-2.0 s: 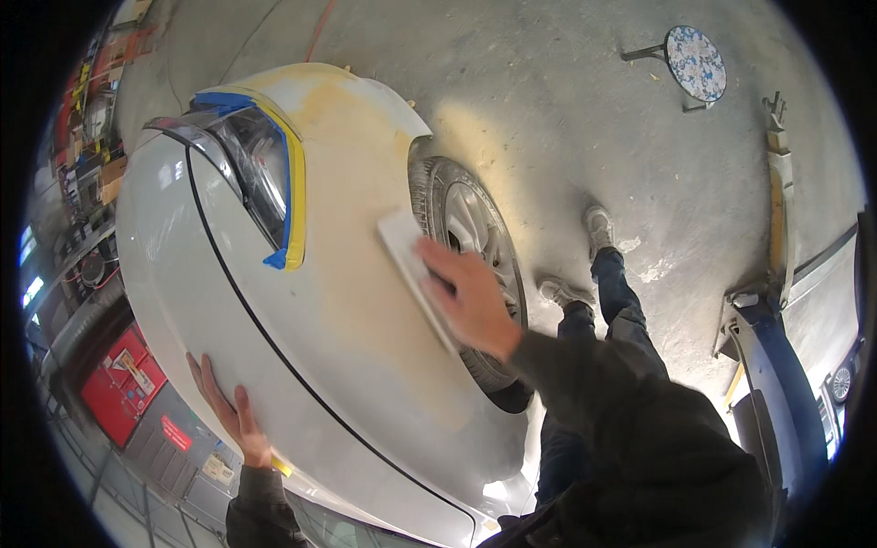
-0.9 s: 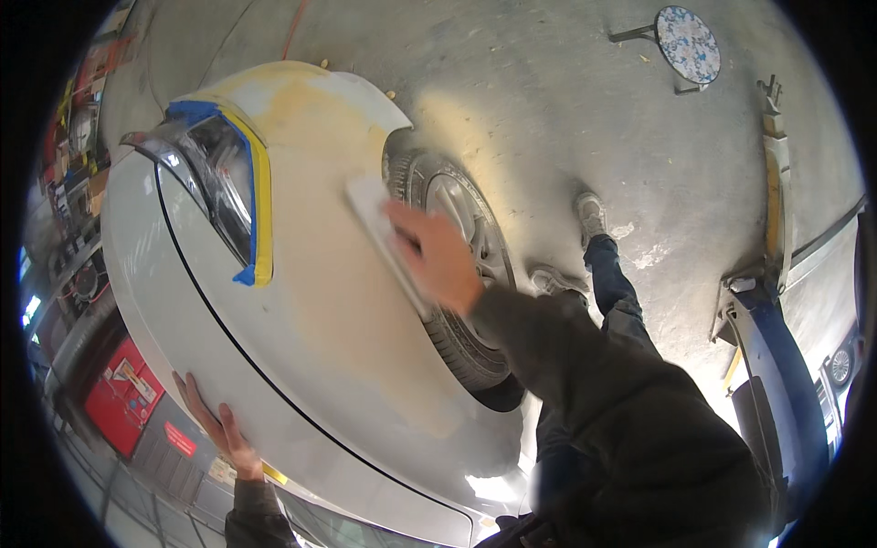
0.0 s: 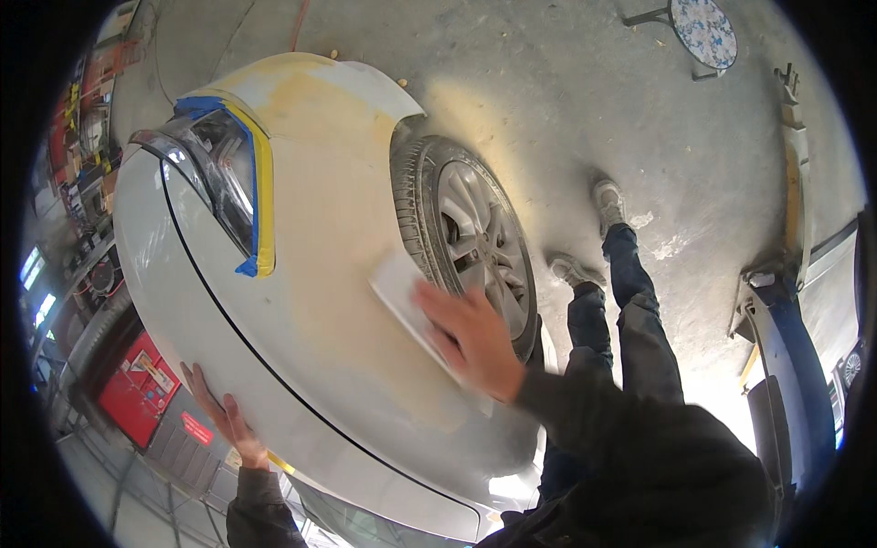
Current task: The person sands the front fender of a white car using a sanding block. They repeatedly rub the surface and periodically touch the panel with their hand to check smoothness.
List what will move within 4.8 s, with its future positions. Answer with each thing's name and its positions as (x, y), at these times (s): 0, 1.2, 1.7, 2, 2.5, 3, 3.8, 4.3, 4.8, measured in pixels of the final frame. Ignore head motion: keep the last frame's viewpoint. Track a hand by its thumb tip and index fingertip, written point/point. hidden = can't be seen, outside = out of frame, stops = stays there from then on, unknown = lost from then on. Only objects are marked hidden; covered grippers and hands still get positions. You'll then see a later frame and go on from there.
white rectangular sanding block: (433, 329) (419, 325) (405, 300) (420, 330) (397, 237) (395, 199) (390, 214) (423, 327) (390, 255)
left hand: (223, 399)/(192, 364) (216, 395)/(184, 355) (211, 389)/(181, 350) (217, 398)/(185, 358) (215, 393)/(183, 356) (214, 396)/(185, 357) (219, 406)/(189, 366) stops
right hand: (425, 312)/(409, 278) (431, 335)/(412, 311) (417, 320)/(398, 297) (430, 337)/(412, 313) (402, 254)/(385, 223) (398, 214)/(386, 184) (399, 233)/(382, 200) (428, 328)/(406, 302) (407, 269)/(387, 241)

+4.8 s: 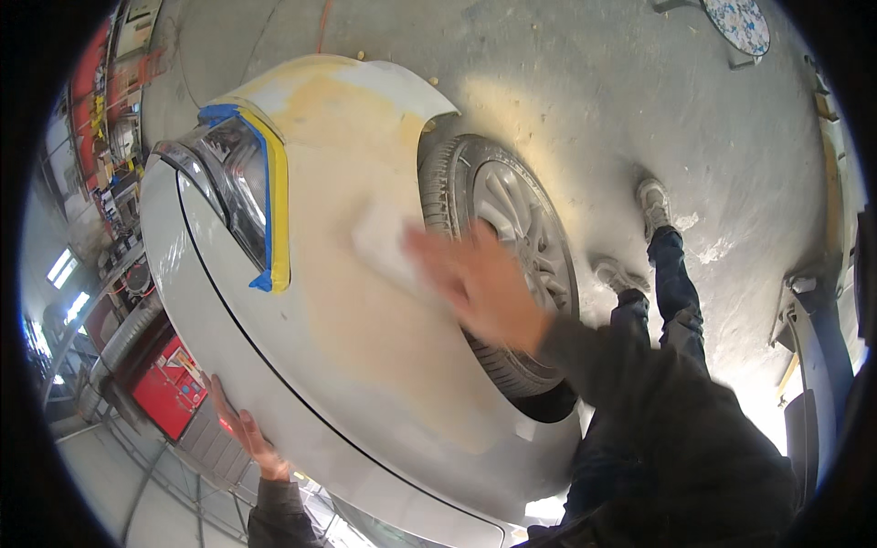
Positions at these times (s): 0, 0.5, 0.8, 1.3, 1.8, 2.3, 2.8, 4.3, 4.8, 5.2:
white rectangular sanding block: (418, 266) (423, 188) (492, 384) (613, 349) (622, 388) (597, 418) (555, 367) (489, 302) (574, 378) (635, 347)
left hand: (242, 414)/(213, 373) (240, 413)/(212, 371) (235, 401)/(210, 366) (450, 269)/(416, 206) (466, 272)/(424, 222) (519, 381)/(484, 351) (339, 329)/(299, 294) (334, 391)/(280, 350) (398, 389)/(358, 335) (412, 229)/(386, 173)
right hand: (436, 281)/(414, 251) (425, 203)/(407, 173) (492, 387)/(470, 369) (614, 359)/(608, 333) (627, 392)/(622, 366) (600, 418)/(598, 398) (562, 352)/(545, 331) (477, 267)/(455, 264) (567, 368)/(549, 350) (635, 335)/(619, 314)

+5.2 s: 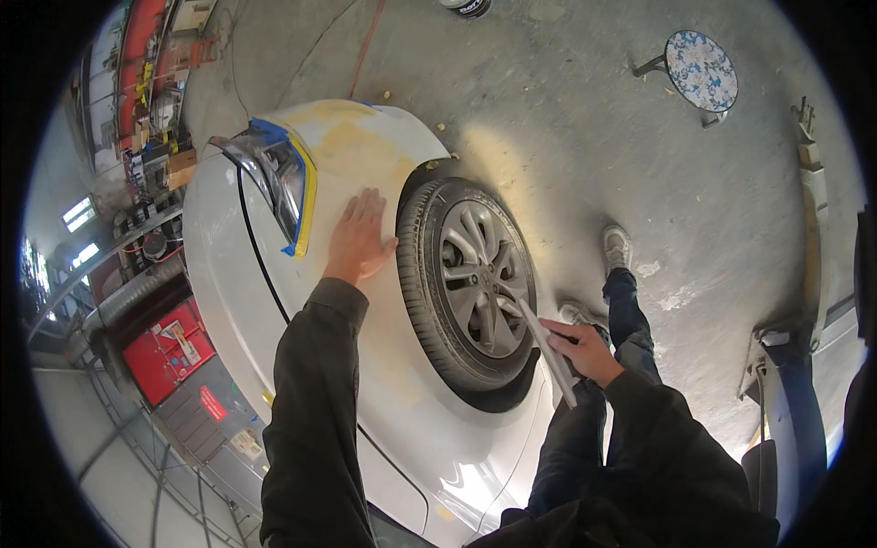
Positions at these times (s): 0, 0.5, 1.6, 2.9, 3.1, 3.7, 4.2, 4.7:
white rectangular sanding block: (548, 351) (529, 358) (410, 297) (404, 221) (408, 308) (392, 227) (424, 343) (422, 352)
left hand: (391, 240)/(379, 198) (421, 329)/(402, 291) (263, 364)/(246, 337) (256, 364)/(242, 333) (257, 364)/(243, 336) (252, 366)/(241, 336) stops
right hand: (547, 340)/(538, 323) (529, 348)/(523, 328) (409, 287)/(399, 265) (403, 215)/(394, 193) (411, 301)/(395, 281) (389, 223)/(380, 204) (427, 339)/(401, 321) (424, 351)/(400, 342)

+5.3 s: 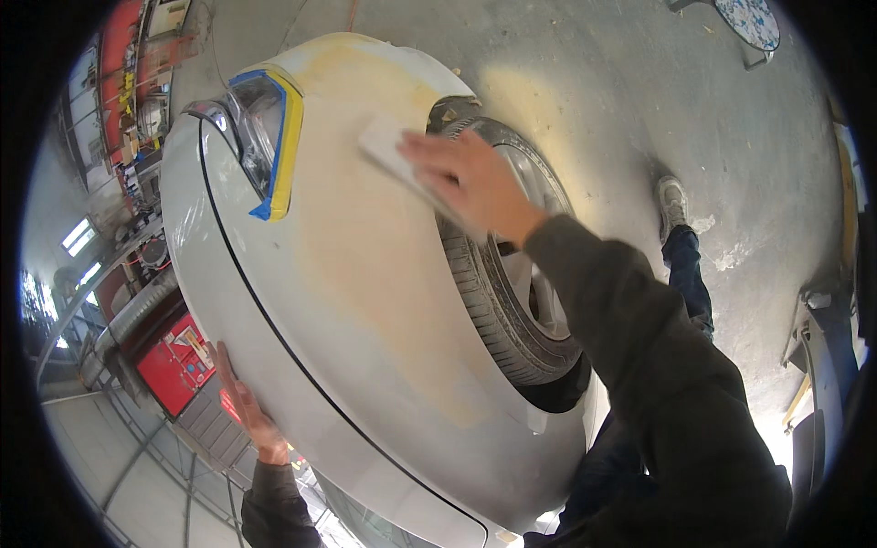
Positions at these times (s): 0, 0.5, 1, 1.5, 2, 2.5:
white rectangular sanding block: (423, 175) (429, 147) (421, 160) (461, 314) (427, 190) (426, 149)
left hand: (233, 387)/(220, 342) (245, 396)/(225, 351) (243, 396)/(227, 356) (251, 405)/(231, 365) (241, 397)/(226, 355) (239, 395)/(225, 353)
right hand: (434, 191)/(406, 169) (430, 157)/(407, 133) (428, 164)/(403, 145) (461, 316)/(429, 286) (442, 214)/(420, 188) (426, 146)/(407, 124)

